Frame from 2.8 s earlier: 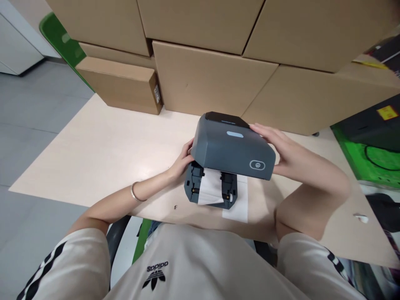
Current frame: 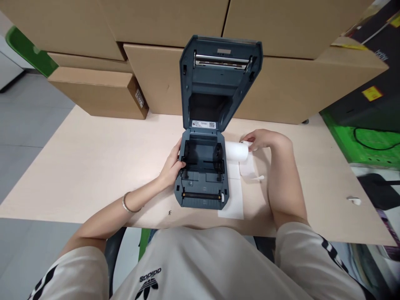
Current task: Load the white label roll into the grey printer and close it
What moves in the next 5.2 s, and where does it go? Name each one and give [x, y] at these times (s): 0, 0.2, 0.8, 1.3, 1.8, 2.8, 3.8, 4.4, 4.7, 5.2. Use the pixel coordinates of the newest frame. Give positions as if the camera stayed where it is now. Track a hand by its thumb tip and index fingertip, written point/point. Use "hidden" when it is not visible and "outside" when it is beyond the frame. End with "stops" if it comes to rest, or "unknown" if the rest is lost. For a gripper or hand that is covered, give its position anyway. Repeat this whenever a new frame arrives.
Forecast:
grey printer's hinged lid: [217, 83] [217, 83] [217, 83] [217, 83] [217, 83] [217, 83] [218, 81] [199, 168] [197, 169] [203, 167]
large white label roll: [236, 152] [236, 152] [231, 148] [258, 167] [204, 151] [204, 155] stops
small white paper roll: [248, 146] [248, 146] [244, 149] [237, 154] stops
left hand: [186, 162]/[184, 137] [186, 162]/[184, 138] [185, 163]/[184, 138] [185, 164]/[184, 138] [183, 164]/[184, 138] [188, 163]/[185, 138] [172, 148]/[185, 137] stops
right hand: [248, 151]/[240, 146] [250, 152]/[242, 142] [233, 157]/[228, 143] [258, 183]/[242, 156] [207, 164]/[196, 137] [205, 221]/[194, 190] [241, 101]/[234, 86] [216, 198]/[198, 155] [229, 189]/[208, 154] [228, 168]/[212, 127]

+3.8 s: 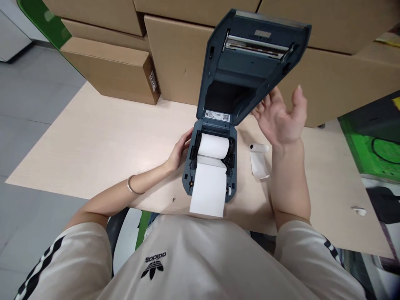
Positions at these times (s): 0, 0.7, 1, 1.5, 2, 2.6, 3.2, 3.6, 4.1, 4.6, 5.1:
grey printer's hinged lid: [245, 67] [213, 158] [212, 158] [215, 159] [232, 141] [244, 66] stops
large white label roll: [214, 147] [214, 147] [214, 147] [214, 147] [214, 147] [214, 147] [211, 146] [259, 134] [246, 131] stops
small white paper roll: [259, 148] [259, 148] [259, 148] [259, 148] [259, 148] [259, 148] [259, 148] [259, 148] [259, 148] [275, 151] [300, 157]
right hand: [266, 92]/[258, 76] [224, 191]/[209, 146] [238, 183]/[222, 146] [236, 163]/[227, 119] [244, 145]/[236, 109] [241, 118]/[257, 107] [212, 155]/[209, 136] [255, 152]/[261, 120] [242, 141]/[243, 123] unknown

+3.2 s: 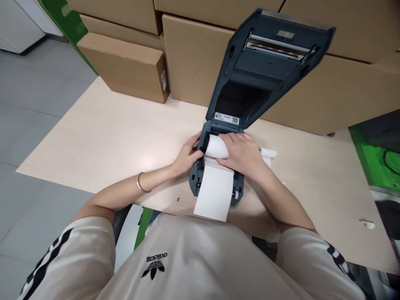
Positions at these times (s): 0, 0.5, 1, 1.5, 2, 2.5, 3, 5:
grey printer's hinged lid: [262, 68] [262, 68] [262, 68] [262, 68] [262, 68] [262, 68] [262, 68] [248, 139]
large white label roll: [219, 148] [277, 139] [256, 134] stops
small white paper roll: [268, 153] [268, 153] [268, 153] [289, 158] [320, 165] [219, 146] [217, 153] hidden
right hand: [219, 156]/[217, 138] [267, 156]/[276, 124] [250, 144]/[251, 126] unknown

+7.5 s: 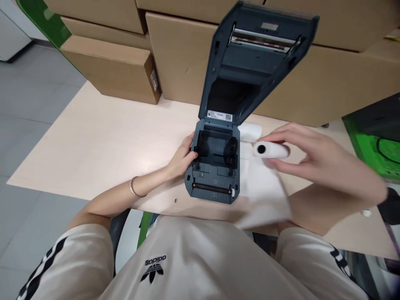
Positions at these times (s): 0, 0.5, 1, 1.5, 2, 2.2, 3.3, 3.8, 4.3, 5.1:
grey printer's hinged lid: [251, 62] [251, 62] [251, 62] [251, 62] [251, 62] [251, 62] [251, 62] [253, 64] [224, 155] [220, 157]
large white label roll: [251, 133] [251, 133] [247, 133] [267, 164] [218, 147] stops
small white paper roll: [273, 150] [260, 143] hidden hidden hidden [264, 145] stops
left hand: [196, 154]/[201, 131] [196, 154]/[201, 132] [195, 154]/[200, 132] [196, 154]/[201, 131] [195, 153]/[201, 131] [194, 154]/[201, 131] [199, 152]/[199, 131] [185, 135]/[202, 129] unknown
right hand: [262, 160]/[252, 147] [258, 147]/[256, 142] [244, 142]/[242, 130] [264, 182]/[248, 148] [219, 158]/[215, 134] [215, 155]/[211, 132] [221, 201]/[211, 181] [279, 93]/[255, 77] [245, 163]/[224, 128] [239, 170]/[235, 119]

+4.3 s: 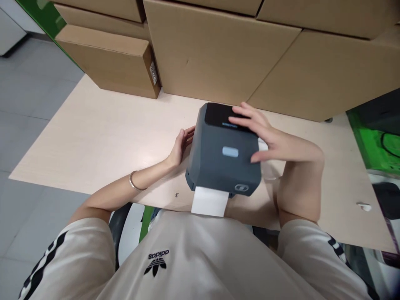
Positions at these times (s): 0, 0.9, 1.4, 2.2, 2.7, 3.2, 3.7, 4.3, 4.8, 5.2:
grey printer's hinged lid: [225, 148] [221, 151] [249, 116] [254, 53] stops
large white label roll: [218, 141] [218, 141] [218, 141] [218, 141] [214, 140] [275, 131] [251, 135] stops
small white paper roll: [266, 139] [266, 139] [266, 139] [266, 139] [266, 139] [266, 139] [266, 139] [304, 133] [222, 139] [219, 141]
right hand: [246, 156]/[225, 121] [239, 164]/[237, 113] [257, 128]/[250, 102] [229, 130]/[231, 120] [214, 148]/[211, 129] [263, 144]/[270, 117] [242, 142]/[239, 126] [291, 138]/[287, 136] [219, 142]/[213, 132] unknown

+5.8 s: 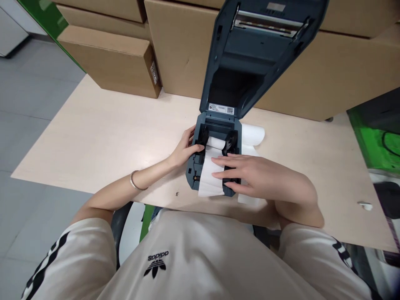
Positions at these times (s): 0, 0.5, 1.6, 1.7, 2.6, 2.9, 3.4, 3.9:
right hand: [227, 180]/[211, 178] [238, 176]/[227, 176] [229, 191]/[217, 177] [229, 191]/[219, 179] [229, 202]/[223, 187] [229, 200]/[222, 186] [226, 195]/[215, 174] [215, 191]/[208, 170]

